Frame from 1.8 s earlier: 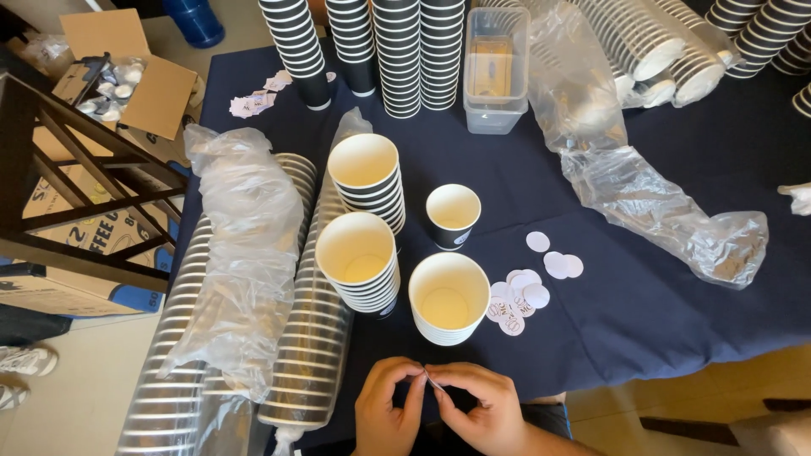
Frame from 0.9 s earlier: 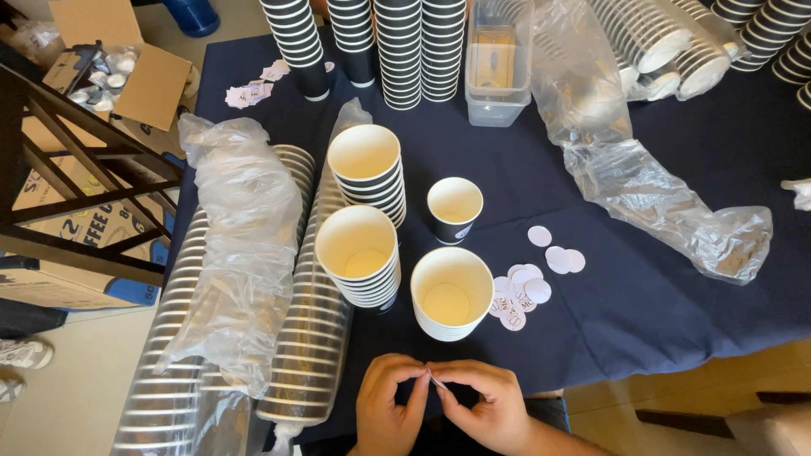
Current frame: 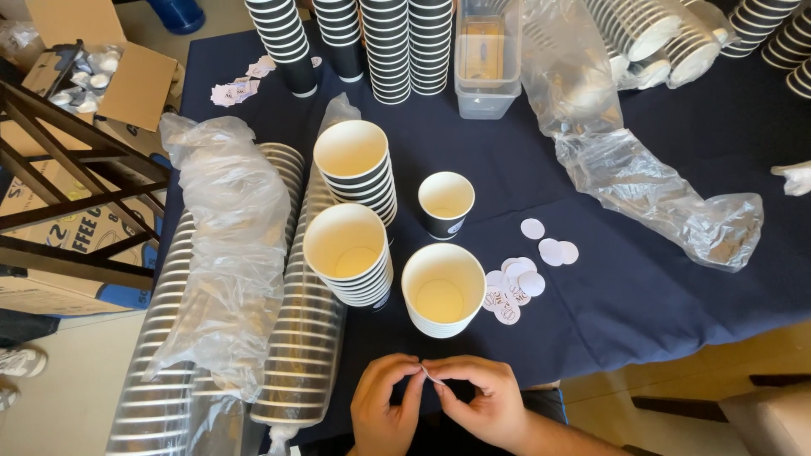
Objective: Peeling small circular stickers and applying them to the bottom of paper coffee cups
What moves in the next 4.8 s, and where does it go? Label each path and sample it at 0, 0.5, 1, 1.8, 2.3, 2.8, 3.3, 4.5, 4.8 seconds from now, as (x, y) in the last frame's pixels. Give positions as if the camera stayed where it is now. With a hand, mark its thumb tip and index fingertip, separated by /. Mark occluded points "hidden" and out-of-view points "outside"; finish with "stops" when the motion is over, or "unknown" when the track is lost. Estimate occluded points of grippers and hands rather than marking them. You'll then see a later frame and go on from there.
right hand: (434, 383)/(427, 373) (433, 385)/(427, 376) (432, 384)/(428, 373) (443, 375)/(444, 367) (441, 382)/(442, 373) (436, 387)/(436, 381) stops

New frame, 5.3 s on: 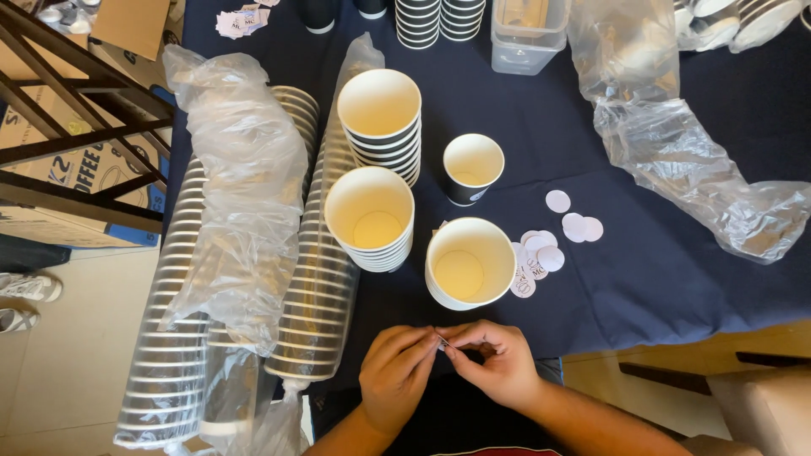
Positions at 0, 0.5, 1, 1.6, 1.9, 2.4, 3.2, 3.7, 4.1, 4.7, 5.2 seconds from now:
stack of black paper cups: (470, 265) (470, 265) (470, 265) (470, 265) (470, 265) (471, 265) (438, 289) (467, 309) (465, 307) (473, 303) (459, 288)
single black paper cup: hidden hidden hidden hidden hidden hidden (471, 332) (471, 372) (478, 373) (476, 360) (468, 342)
round white logo sticker: (442, 342) (444, 351) (448, 369) (440, 362) (465, 356) (508, 315) (498, 360) (528, 384) (530, 380) (508, 359) (477, 345)
round white sticker backing: hidden hidden (452, 370) (541, 273) (527, 277) stops
left hand: (432, 342)/(436, 335) (439, 359)/(437, 354) (442, 385)/(450, 376) (421, 368)/(423, 361) (447, 355)/(451, 353) (480, 345)/(431, 290) (456, 342)/(443, 298) (426, 341)/(466, 317) (459, 367)/(485, 309) (468, 344)/(467, 280) (441, 327)/(443, 268)
right hand: (448, 353)/(449, 347) (450, 357)/(452, 349) (453, 376)/(450, 371) (540, 285)/(544, 277) (492, 365)/(491, 328) (516, 315)/(508, 313) (512, 352)/(498, 360) (541, 372)/(535, 374) (549, 366)/(541, 372) (521, 358)/(526, 360) (486, 356)/(497, 353)

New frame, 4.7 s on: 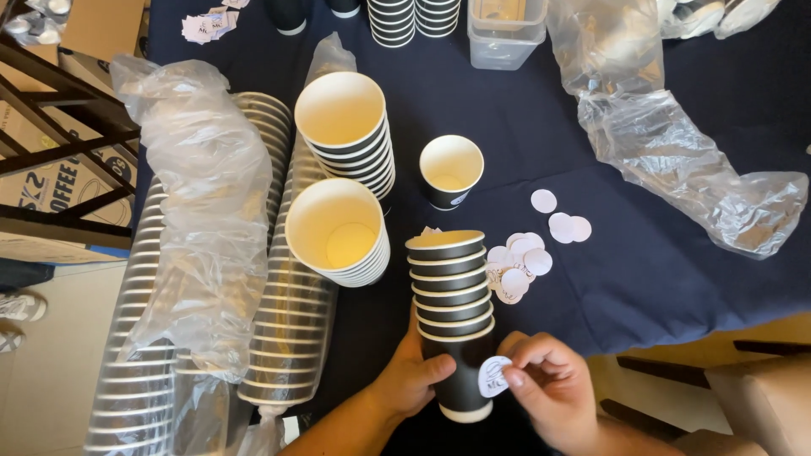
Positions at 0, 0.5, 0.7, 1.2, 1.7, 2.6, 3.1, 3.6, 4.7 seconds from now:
stack of black paper cups: (454, 318) (439, 302) (441, 301) (443, 302) (446, 306) (456, 334) (414, 383) (383, 386) (436, 305)
single black paper cup: (461, 377) (452, 359) (453, 358) (454, 359) (455, 365) (479, 403) (485, 395) (509, 231) (454, 167)
round white logo sticker: (494, 376) (464, 359) (464, 355) (465, 355) (459, 359) (482, 406) hidden hidden hidden
left hand: (451, 362)/(451, 290) (421, 345)/(425, 279) (429, 334)/(435, 280) (464, 351)/(440, 283) (445, 351)/(444, 291) (465, 410)/(433, 304) unknown
right hand: (508, 375)/(514, 376) (474, 370)/(485, 367) (473, 366)/(486, 363) (470, 365)/(486, 364) (468, 343)/(501, 356) (487, 407)/(484, 309) (452, 433)/(440, 335) (483, 272)/(512, 185) (519, 298)/(522, 279)

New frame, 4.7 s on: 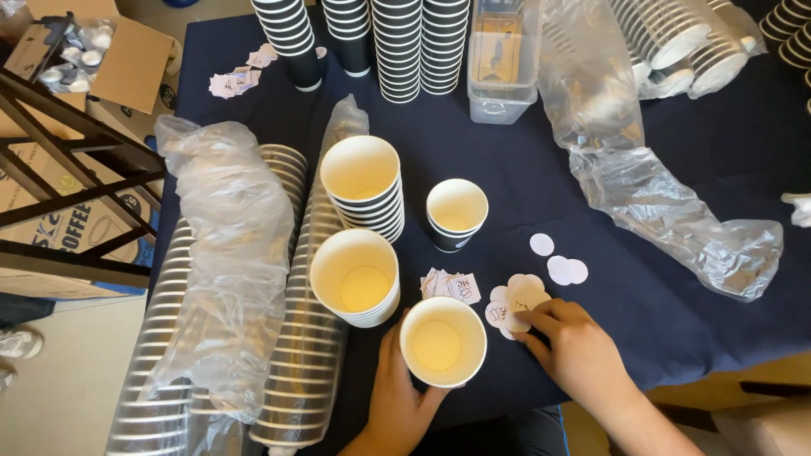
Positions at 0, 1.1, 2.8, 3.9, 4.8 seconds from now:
stack of black paper cups: (442, 343) (473, 327) stops
round white logo sticker: (521, 317) (450, 393) (438, 430) (422, 386) (429, 397)
left hand: (450, 376)/(405, 316) (434, 392)/(434, 387) unknown
right hand: (520, 336)/(522, 317) (443, 399)/(444, 393) (451, 427)/(448, 421) (429, 402)/(428, 404) (436, 411)/(446, 398)

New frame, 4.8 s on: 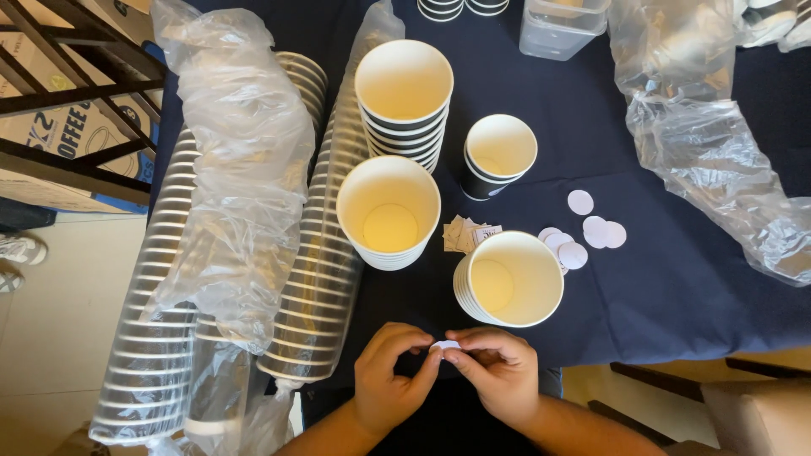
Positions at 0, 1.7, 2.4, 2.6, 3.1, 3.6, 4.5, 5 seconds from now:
stack of black paper cups: (508, 280) (508, 280) (486, 264) (481, 249) (485, 238) stops
round white logo sticker: (445, 346) hidden (473, 310) (470, 301) (471, 327) (461, 329) stops
left hand: (437, 346)/(432, 341) (454, 452)/(454, 455) (452, 322)/(444, 294) (453, 319)/(439, 280) (456, 330)/(453, 327) (446, 323)/(446, 321) (445, 321)/(450, 325) (448, 330)/(452, 331)
right hand: (449, 360)/(461, 348) (588, 273)/(584, 260) (483, 307)/(483, 287) (479, 298)/(484, 298) (488, 332)/(484, 333) (460, 332)/(452, 318) (454, 341)/(451, 327) (457, 343)/(451, 330)

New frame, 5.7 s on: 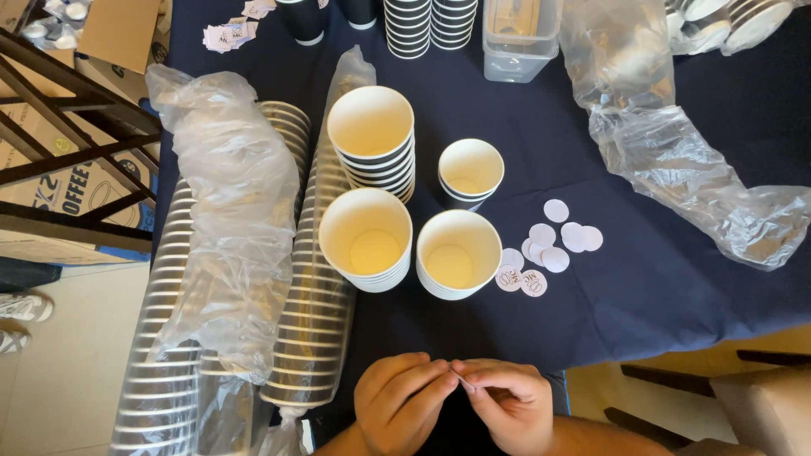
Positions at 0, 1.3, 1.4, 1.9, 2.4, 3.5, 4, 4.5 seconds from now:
round white logo sticker: (460, 377) (456, 399) (456, 399) (455, 398) (455, 395) (450, 392) (451, 394) (456, 398)
left hand: (446, 381)/(452, 376) (437, 421)/(450, 399) (438, 420)/(450, 398) (436, 419)/(450, 399) outside/(450, 398) (436, 388)/(446, 392) (436, 395)/(445, 394) (441, 393)/(445, 396)
right hand: (463, 385)/(463, 380) (464, 401)/(463, 405) (463, 403)/(462, 405) (460, 403)/(462, 405) (462, 404)/(461, 406) (456, 403)/(454, 402) stops

